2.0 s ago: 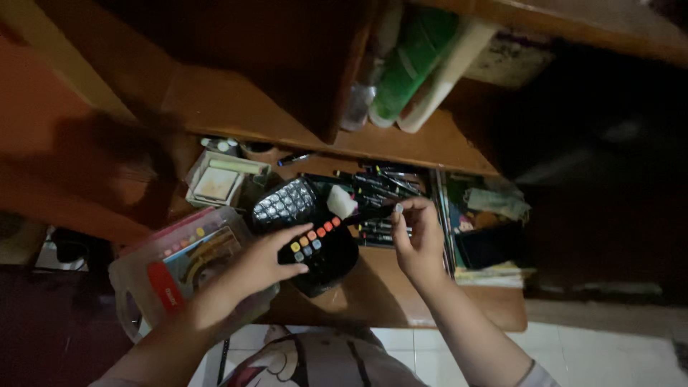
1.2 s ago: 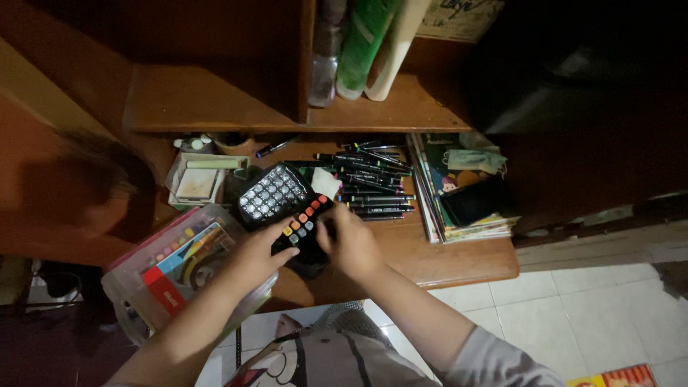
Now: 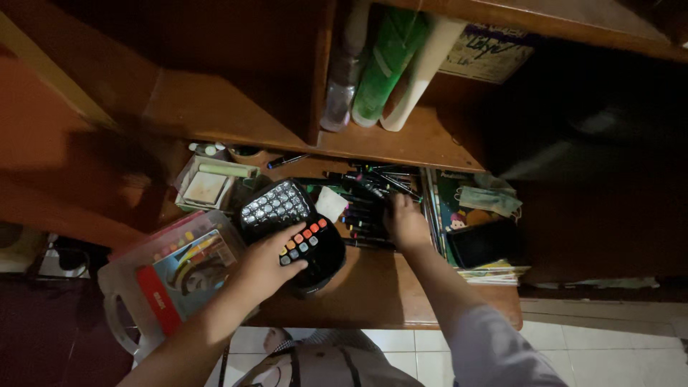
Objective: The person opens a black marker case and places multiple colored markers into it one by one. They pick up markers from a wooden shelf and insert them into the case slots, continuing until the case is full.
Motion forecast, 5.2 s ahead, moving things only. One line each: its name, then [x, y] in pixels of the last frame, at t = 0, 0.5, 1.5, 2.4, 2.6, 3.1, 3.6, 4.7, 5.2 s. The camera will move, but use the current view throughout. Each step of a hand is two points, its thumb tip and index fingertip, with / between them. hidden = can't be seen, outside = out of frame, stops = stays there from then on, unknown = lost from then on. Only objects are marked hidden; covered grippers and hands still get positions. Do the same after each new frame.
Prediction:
black marker case: [298, 238] [291, 236] [297, 241] [288, 244] [285, 242] [289, 238] stops
pink-capped marker: hidden [339, 247] hidden [293, 272] [289, 273] [287, 276] [286, 277] [288, 273] [291, 274]
magenta-capped marker: hidden hidden [384, 239] [356, 264] [338, 255] [297, 270] [295, 270] [297, 267] [300, 267]
left hand: [305, 265]/[302, 222] [284, 270]/[286, 236] [300, 270]/[292, 232] [296, 279]/[284, 227] [294, 279]/[284, 233] [299, 284]/[289, 227] [300, 277]/[290, 235] stops
right hand: [386, 211]/[394, 200] [309, 275]/[317, 249] [372, 256]/[363, 235] [352, 270]/[367, 260] [326, 261]/[340, 255] [306, 282]/[308, 267] [355, 218]/[351, 207] [330, 249]/[343, 244] [325, 258]/[338, 252]

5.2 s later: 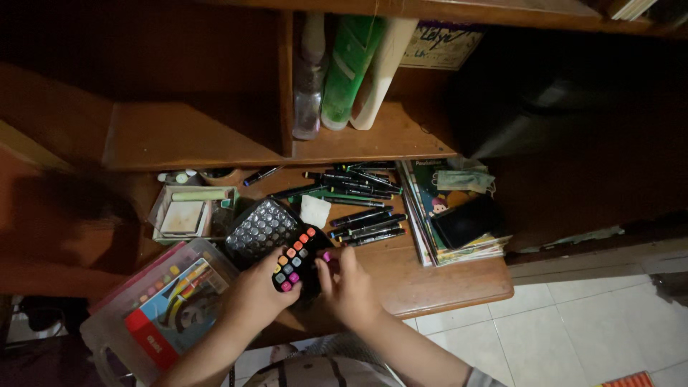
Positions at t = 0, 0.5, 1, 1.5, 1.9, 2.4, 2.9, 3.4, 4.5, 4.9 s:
black marker case: [279, 249] [281, 249] [284, 249] [293, 244] [290, 248] [286, 246] [284, 250] stops
pink-capped marker: [286, 286] [285, 285] [289, 272] [291, 280] [289, 282] stops
magenta-capped marker: [324, 259] [304, 270] [298, 265] [307, 263] [309, 267] [307, 268] stops
purple-capped marker: hidden hidden hidden [370, 219] [341, 241] [320, 257] [311, 261] stops
yellow-capped marker: hidden hidden hidden hidden hidden hidden [375, 229] [375, 229] [328, 243] [319, 241]
left hand: [298, 286]/[281, 244] [299, 285]/[284, 243] [306, 273]/[293, 230] [313, 282]/[314, 228] [310, 284]/[317, 239] [306, 287]/[318, 240] [303, 288]/[287, 230] [297, 296]/[276, 238] [300, 295]/[281, 250] [301, 294]/[281, 246]
right hand: [318, 265]/[330, 256] [305, 274]/[311, 261] [366, 221]/[358, 215] [361, 229]/[374, 210] [331, 255]/[343, 238] [320, 276]/[321, 245] [407, 223]/[401, 216] [403, 225]/[401, 219] [324, 249]/[322, 235] [317, 249]/[314, 234]

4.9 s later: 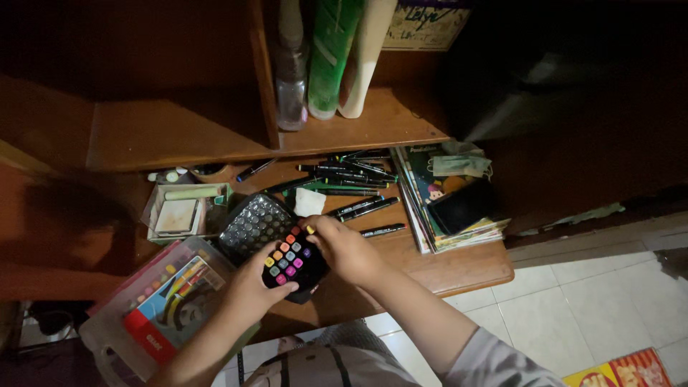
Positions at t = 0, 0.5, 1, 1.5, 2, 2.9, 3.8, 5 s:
black marker case: [275, 246] [280, 245] [288, 247] [289, 245] [290, 246] [285, 245] [314, 224] [312, 233]
purple-capped marker: [306, 253] [308, 251] [308, 263] [310, 264] [311, 263] [308, 262] [329, 248] [329, 246]
yellow-capped marker: [311, 232] [334, 241] [323, 244] [331, 251] [330, 247] hidden [333, 237] hidden
left hand: [297, 286]/[275, 240] [310, 262]/[288, 223] [303, 276]/[298, 228] [304, 276]/[299, 226] [305, 275]/[297, 225] [305, 273]/[298, 222] [337, 261]/[329, 209] [329, 229]/[328, 214]
right hand: [309, 241]/[305, 225] [330, 246]/[329, 231] [321, 252]/[316, 234] [329, 255]/[327, 240] [328, 254]/[322, 242] [320, 256]/[309, 239] [379, 190]/[380, 191] [357, 236]/[358, 223]

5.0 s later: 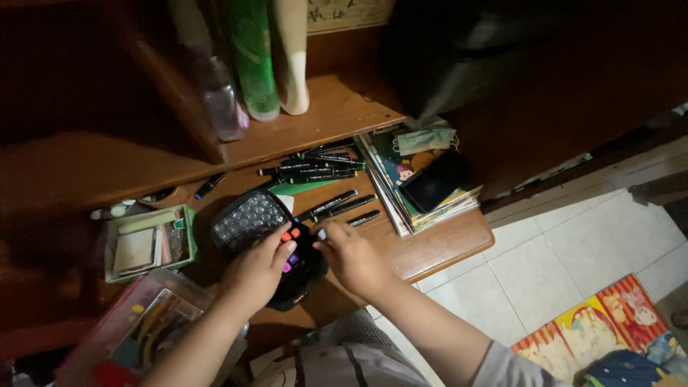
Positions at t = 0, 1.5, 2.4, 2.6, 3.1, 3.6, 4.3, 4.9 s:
black marker case: [273, 249] [256, 257] [250, 260] [253, 259] [254, 259] [253, 259] [255, 252] [253, 253]
purple-capped marker: [294, 259] [285, 269] [279, 268] [281, 267] [285, 263] [283, 262] hidden hidden
pale blue-capped marker: [320, 236] [294, 250] [288, 244] [289, 241] [292, 238] [290, 239] hidden hidden
lime-capped marker: hidden hidden [304, 261] [300, 259] [309, 257] [287, 256] hidden hidden
light green-capped marker: hidden hidden [310, 215] [310, 215] [310, 215] [310, 215] [330, 209] [328, 227]
left hand: [290, 243]/[288, 225] [277, 303]/[257, 242] [269, 295]/[254, 256] [270, 294]/[255, 256] [274, 293]/[257, 256] [272, 292]/[254, 251] [290, 281]/[295, 236] [278, 286]/[287, 236]
right hand: [319, 245]/[317, 231] [323, 191]/[323, 184] [291, 272]/[291, 255] [291, 271]/[291, 254] [304, 272]/[299, 254] [293, 265]/[287, 250] [368, 214]/[360, 196] [344, 223]/[340, 213]

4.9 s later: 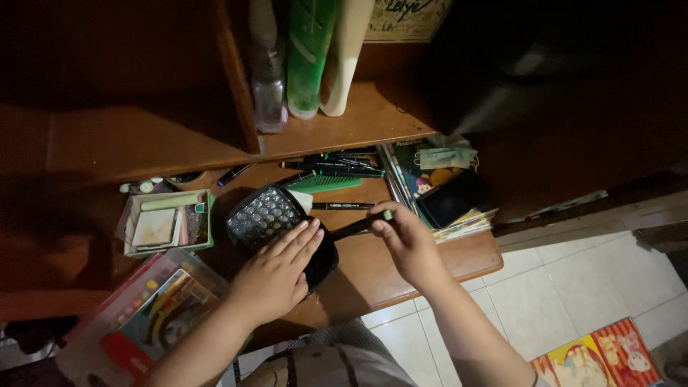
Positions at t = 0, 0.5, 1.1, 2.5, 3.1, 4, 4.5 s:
black marker case: [283, 241] [283, 241] [283, 243] [276, 242] [266, 248] [271, 242] [267, 249]
light green-capped marker: [360, 226] [329, 233] hidden hidden [310, 236] hidden hidden
red-capped marker: [358, 233] [358, 233] [368, 234] [325, 263] [322, 240] [316, 212] [312, 227]
left hand: [302, 277]/[318, 229] [303, 279]/[315, 236] [302, 279]/[324, 234] [296, 282]/[315, 234] [303, 287]/[319, 230] [318, 270]/[307, 221] [305, 272]/[301, 225]
right hand: [374, 224]/[371, 214] [329, 242]/[329, 226] [375, 232]/[372, 217] [325, 261]/[336, 254] [323, 250]/[326, 233] [349, 150]/[345, 135] [311, 187]/[306, 175]

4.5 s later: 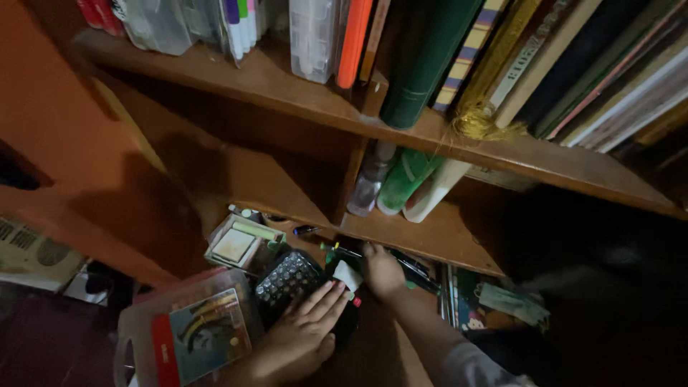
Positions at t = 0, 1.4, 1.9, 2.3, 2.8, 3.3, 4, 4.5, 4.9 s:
black marker case: [307, 301] [293, 303] [294, 302] [294, 301] [295, 298] [295, 300] [301, 293] stops
bright yellow-capped marker: hidden [352, 315] [338, 312] [365, 309] [362, 319] [347, 301] [350, 334] stops
pale yellow-capped marker: hidden hidden hidden hidden [366, 311] [351, 292] [359, 336] [340, 314] [340, 314]
left hand: [331, 338]/[344, 293] [311, 336]/[336, 288] [309, 338]/[333, 290] [308, 340]/[335, 287] [311, 337]/[334, 283] [312, 341]/[333, 281] [309, 352]/[306, 275] [319, 346]/[312, 289] [322, 344]/[312, 284]
right hand: [364, 257]/[364, 245] [346, 321]/[356, 303] [339, 322]/[349, 306] [357, 310]/[370, 302] [355, 325]/[369, 308] [339, 313]/[353, 298] [331, 329]/[344, 315] stops

